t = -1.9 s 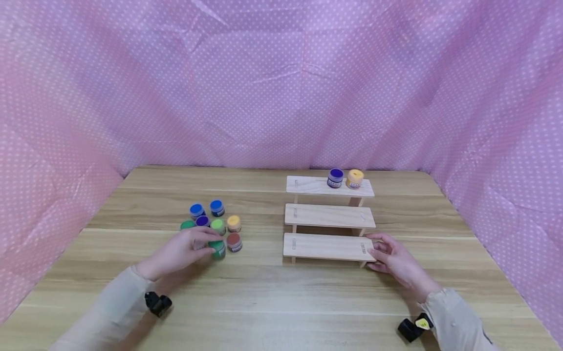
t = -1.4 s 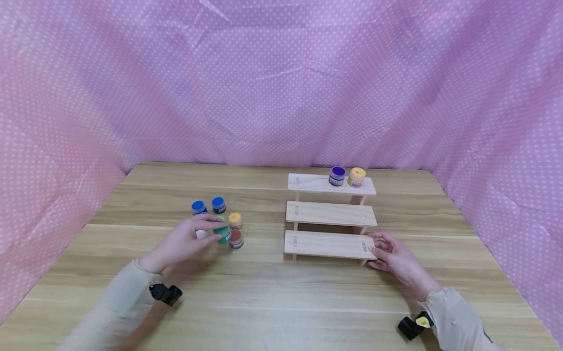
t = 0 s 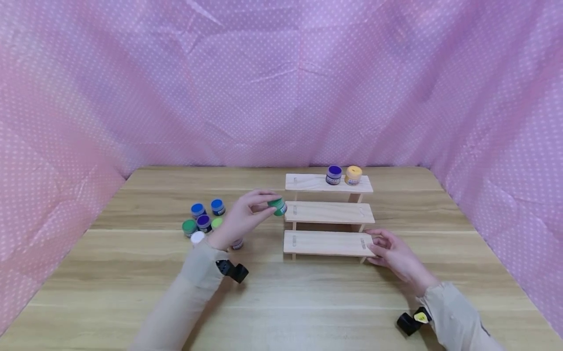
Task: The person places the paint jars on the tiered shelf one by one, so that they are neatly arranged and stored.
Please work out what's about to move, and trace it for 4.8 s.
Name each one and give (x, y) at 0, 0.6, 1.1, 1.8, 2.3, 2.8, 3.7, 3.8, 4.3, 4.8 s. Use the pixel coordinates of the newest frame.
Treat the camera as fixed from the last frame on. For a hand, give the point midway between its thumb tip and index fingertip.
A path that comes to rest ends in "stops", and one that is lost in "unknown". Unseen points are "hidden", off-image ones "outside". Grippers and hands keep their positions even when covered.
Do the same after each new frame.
green paint jar: (278, 207) (288, 194) (299, 183) (309, 177) (311, 178) (310, 176) (313, 177) stops
left hand: (276, 205) (287, 190) (299, 181) (309, 174) (312, 174) (312, 172) (315, 175) stops

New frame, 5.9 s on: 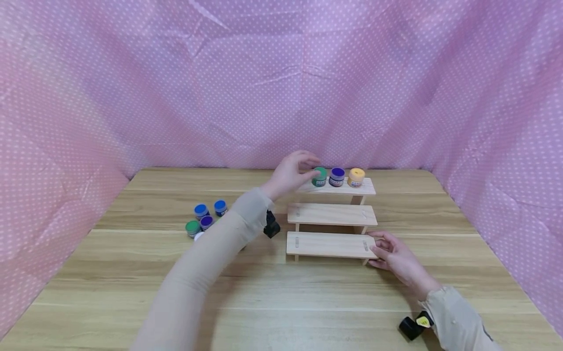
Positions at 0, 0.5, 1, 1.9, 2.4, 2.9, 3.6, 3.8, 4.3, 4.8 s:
left hand: (318, 168) (306, 167) (290, 178) (255, 211) (241, 227) (238, 238) (236, 241) (236, 241) (238, 243) (239, 245)

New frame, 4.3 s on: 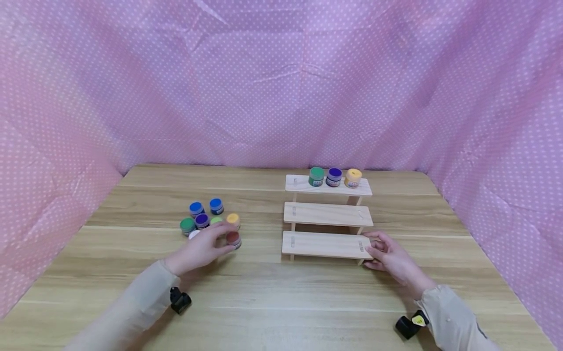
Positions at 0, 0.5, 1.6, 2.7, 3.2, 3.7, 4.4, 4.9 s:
reddish-brown paint jar: (233, 240) (234, 240) (235, 243) (237, 239) (242, 229) (256, 216) (270, 201) (274, 189)
left hand: (234, 241) (235, 243) (235, 245) (236, 240) (242, 229) (256, 214) (268, 198) (272, 186)

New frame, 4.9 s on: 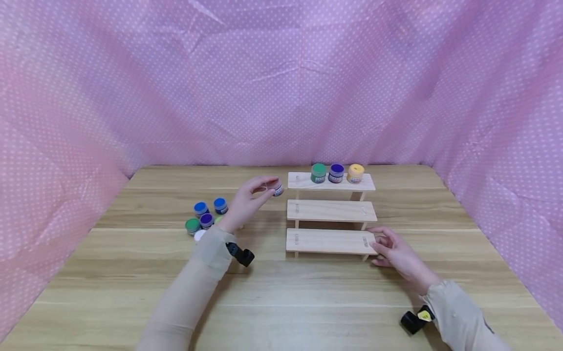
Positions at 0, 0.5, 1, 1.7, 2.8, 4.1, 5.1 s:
reddish-brown paint jar: (275, 187) (288, 180) (295, 177) (299, 175) stops
left hand: (273, 185) (286, 179) (295, 175) (298, 173) (298, 175) (298, 170) (266, 171)

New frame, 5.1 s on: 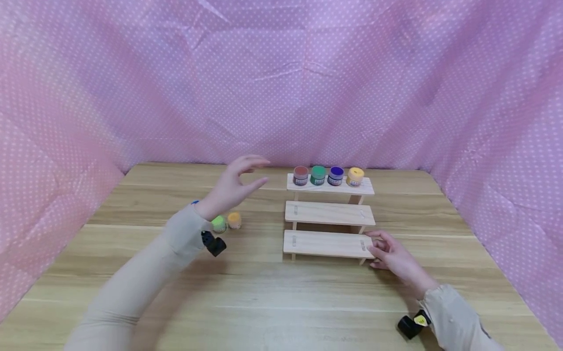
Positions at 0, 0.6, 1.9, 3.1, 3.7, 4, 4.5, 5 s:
white paint jar: (198, 238) (198, 238) (198, 238) (208, 245) (211, 245) stops
left hand: (266, 172) (229, 183) (200, 231) (206, 247) (211, 247) stops

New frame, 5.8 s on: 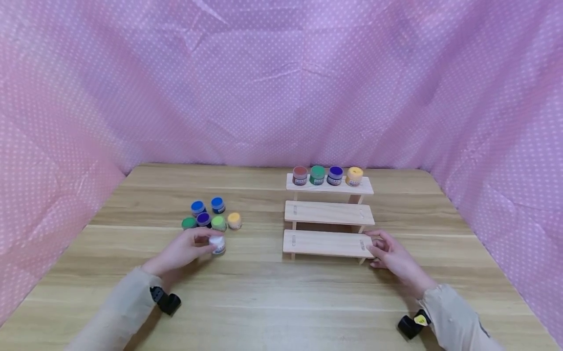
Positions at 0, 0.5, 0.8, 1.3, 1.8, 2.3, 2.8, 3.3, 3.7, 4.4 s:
white paint jar: (217, 245) (225, 232) (234, 228) (258, 220) (279, 218) (297, 217) (327, 211) (341, 209) (350, 208) (356, 212)
left hand: (216, 244) (224, 232) (234, 227) (258, 219) (280, 216) (300, 216) (331, 210) (345, 207) (354, 208) (361, 213)

